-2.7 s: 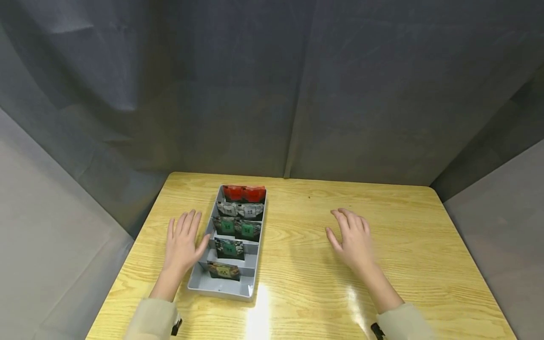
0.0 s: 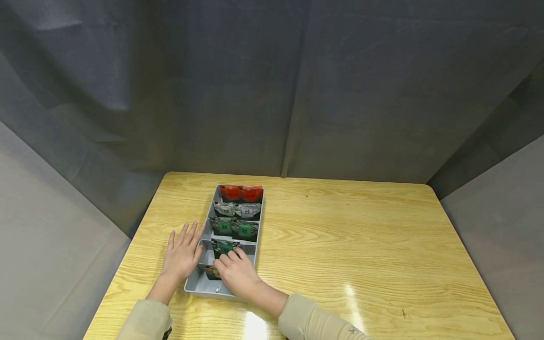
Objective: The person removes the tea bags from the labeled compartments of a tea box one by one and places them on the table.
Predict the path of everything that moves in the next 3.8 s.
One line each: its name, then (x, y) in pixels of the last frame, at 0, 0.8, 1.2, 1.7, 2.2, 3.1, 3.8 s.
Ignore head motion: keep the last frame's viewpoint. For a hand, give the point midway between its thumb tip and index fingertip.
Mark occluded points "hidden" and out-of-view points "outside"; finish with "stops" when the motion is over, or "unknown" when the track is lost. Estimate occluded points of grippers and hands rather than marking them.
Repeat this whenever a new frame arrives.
black tea bag with yellow label: (213, 272) (218, 269) (223, 269) (228, 264) (247, 248) (283, 223) (287, 222)
right hand: (228, 265) (232, 262) (238, 260) (241, 251) (262, 234) (296, 212) (295, 210)

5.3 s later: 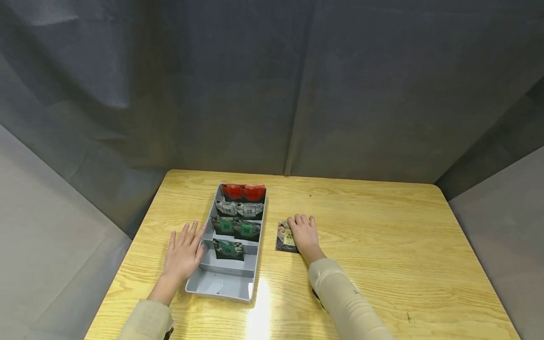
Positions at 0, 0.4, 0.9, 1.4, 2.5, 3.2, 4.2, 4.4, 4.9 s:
right hand: (301, 225) (300, 225) (296, 218) (283, 215) (236, 236) (235, 243) (235, 245) (237, 240) (250, 228)

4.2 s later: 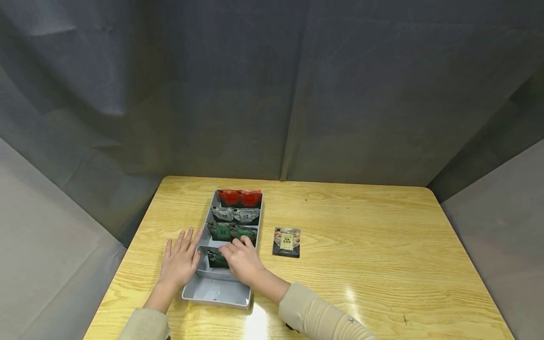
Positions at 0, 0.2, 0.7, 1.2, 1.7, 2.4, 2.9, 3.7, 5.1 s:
black tea bag with teal label: (220, 259) (222, 254) (231, 245) (255, 233) (283, 228) (316, 239) (317, 245) (314, 244) (324, 240)
right hand: (232, 250) (234, 245) (246, 233) (269, 219) (296, 215) (327, 226) (325, 231) (324, 229) (299, 215)

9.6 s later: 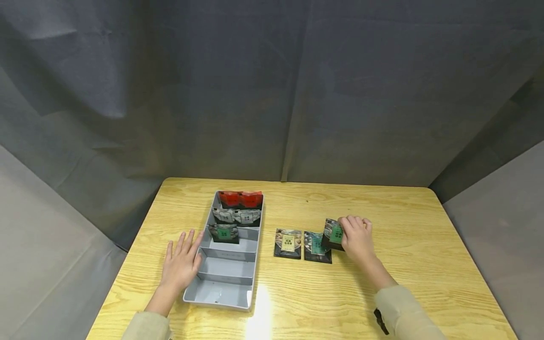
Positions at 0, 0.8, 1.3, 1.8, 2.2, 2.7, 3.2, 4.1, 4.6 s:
black tea bag with green label: (336, 235) (347, 248) stops
right hand: (348, 224) (355, 235) (351, 234) (351, 233) (349, 228) (317, 217) (278, 216) (238, 222) (234, 227)

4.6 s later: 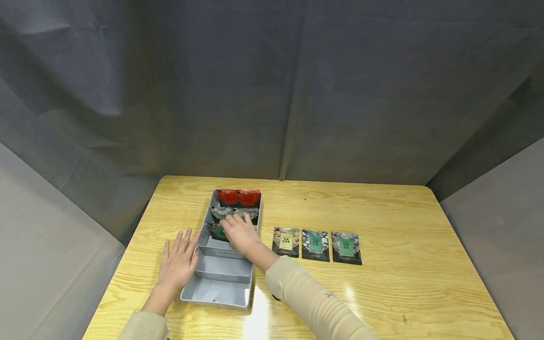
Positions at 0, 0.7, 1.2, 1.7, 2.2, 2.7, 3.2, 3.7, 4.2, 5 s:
black tea bag with green label: (219, 231) (218, 233) (219, 236) (223, 232) (240, 229) (270, 225) (303, 226) (349, 231) (375, 244) (376, 251)
right hand: (232, 226) (233, 230) (237, 228) (241, 223) (258, 218) (286, 214) (320, 217) (366, 221) (389, 233) (387, 238)

